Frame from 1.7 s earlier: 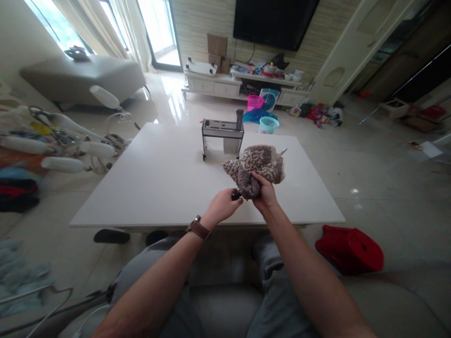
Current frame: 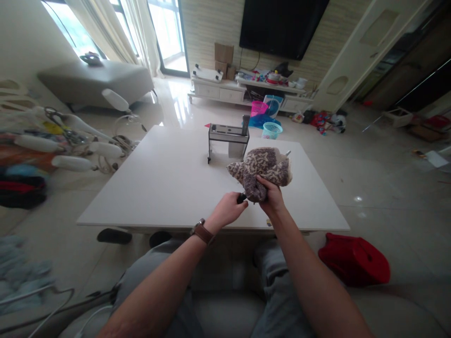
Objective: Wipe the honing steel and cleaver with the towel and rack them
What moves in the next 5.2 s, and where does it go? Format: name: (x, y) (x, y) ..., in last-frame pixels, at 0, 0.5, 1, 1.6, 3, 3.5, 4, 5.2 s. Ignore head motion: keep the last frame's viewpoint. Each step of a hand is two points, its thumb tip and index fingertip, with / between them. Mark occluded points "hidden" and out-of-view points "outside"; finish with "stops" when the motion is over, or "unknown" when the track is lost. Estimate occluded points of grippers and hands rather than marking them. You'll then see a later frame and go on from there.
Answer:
brown patterned towel: (262, 170) (274, 169) (272, 170) (267, 171) (264, 172) stops
right hand: (256, 176)/(259, 173) (269, 173)/(270, 169) (266, 174)/(268, 171) (261, 175)/(263, 171) (259, 176)/(261, 173) stops

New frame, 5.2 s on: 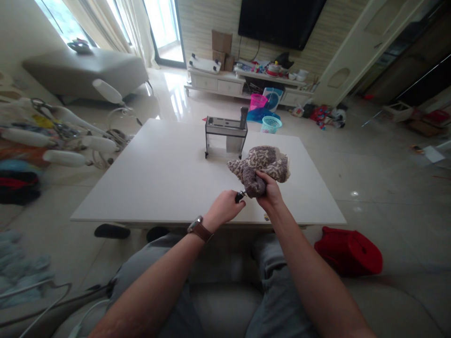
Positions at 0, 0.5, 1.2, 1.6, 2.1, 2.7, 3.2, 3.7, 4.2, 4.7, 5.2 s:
brown patterned towel: (261, 167) (260, 168) (259, 168) (260, 168) (260, 168) (255, 168) stops
right hand: (255, 172)/(257, 168) (255, 172)/(257, 169) (254, 172)/(256, 169) (254, 172)/(256, 169) (255, 172)/(256, 170) (249, 173)/(251, 170) stops

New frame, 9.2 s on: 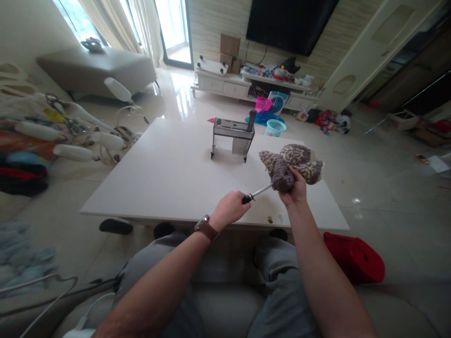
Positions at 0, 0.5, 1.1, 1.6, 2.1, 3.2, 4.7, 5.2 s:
honing steel with black handle: (262, 191) (241, 194) (255, 187) (238, 195) (261, 186) (259, 184) (263, 186) (253, 183)
brown patterned towel: (291, 165) (256, 172) (292, 168) (256, 177) hidden (285, 166) (298, 165) (273, 167)
left hand: (247, 203)/(246, 209) (246, 199)/(245, 204) (241, 200)/(237, 207) (240, 196)/(240, 197) (246, 198)/(244, 203) (251, 194)/(244, 200) (255, 193)/(248, 209) (249, 185)/(248, 204)
right hand: (287, 167)/(288, 163) (250, 180)/(255, 175) (290, 168)/(291, 165) (248, 180)/(254, 177) unknown

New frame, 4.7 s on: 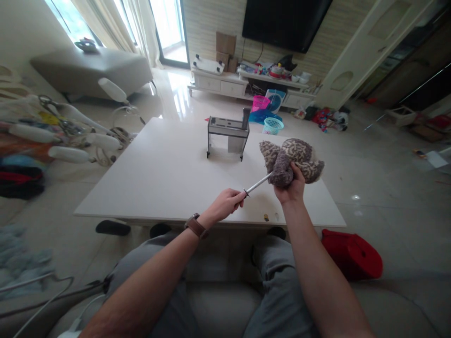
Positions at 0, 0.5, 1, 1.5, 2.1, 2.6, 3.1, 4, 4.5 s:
honing steel with black handle: (256, 184) (246, 181) (249, 170) (246, 167) (235, 183) (239, 196) (252, 190) (237, 196) (238, 197)
brown patterned towel: (291, 161) (266, 165) (261, 166) (266, 168) (253, 162) (259, 173) (274, 167) (254, 174) (254, 174)
left hand: (248, 191)/(241, 207) (242, 183)/(241, 202) (241, 181)/(239, 200) (238, 179)/(239, 197) (233, 179)/(234, 195) (243, 186)/(237, 204) (249, 190)/(241, 210) (241, 191)/(241, 204) (242, 193)/(240, 204)
right hand: (289, 162)/(288, 160) (267, 168)/(266, 165) (270, 168)/(265, 164) (283, 167)/(268, 165) (267, 175)/(265, 164) (252, 176)/(250, 178) (269, 166)/(267, 163) (253, 174)/(257, 165) (249, 177)/(256, 163)

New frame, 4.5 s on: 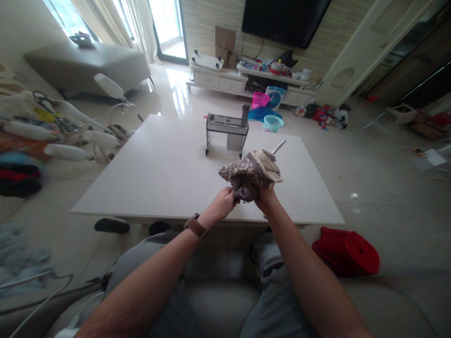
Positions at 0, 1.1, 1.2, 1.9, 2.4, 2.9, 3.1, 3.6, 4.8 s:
honing steel with black handle: (235, 195) (236, 196) (236, 195) (249, 186) stops
brown patterned towel: (252, 173) (252, 173) (253, 172) (276, 166) (274, 167) (272, 167) stops
right hand: (247, 176)/(254, 162) (247, 177)/(253, 167) (249, 176)/(254, 166) (273, 165)/(272, 162) (271, 166)/(270, 164) (269, 166)/(268, 163) stops

